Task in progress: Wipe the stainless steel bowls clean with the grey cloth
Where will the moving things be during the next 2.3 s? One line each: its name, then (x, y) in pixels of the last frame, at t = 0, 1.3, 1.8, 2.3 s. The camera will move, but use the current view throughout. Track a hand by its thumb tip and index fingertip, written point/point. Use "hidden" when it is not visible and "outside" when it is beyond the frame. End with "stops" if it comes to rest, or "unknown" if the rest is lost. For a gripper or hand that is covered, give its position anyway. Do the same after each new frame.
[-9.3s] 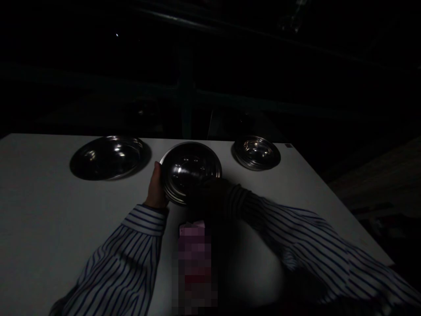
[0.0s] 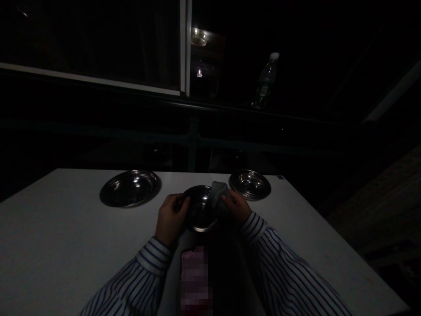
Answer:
grey cloth: (220, 197) (205, 204) (209, 198) (211, 202)
left hand: (190, 200)/(187, 196) (196, 196)/(193, 185) (208, 203)/(204, 192) (206, 205)/(209, 201)
right hand: (220, 195)/(215, 192) (219, 195)/(222, 180) (217, 188)/(220, 173) (215, 192)/(212, 186)

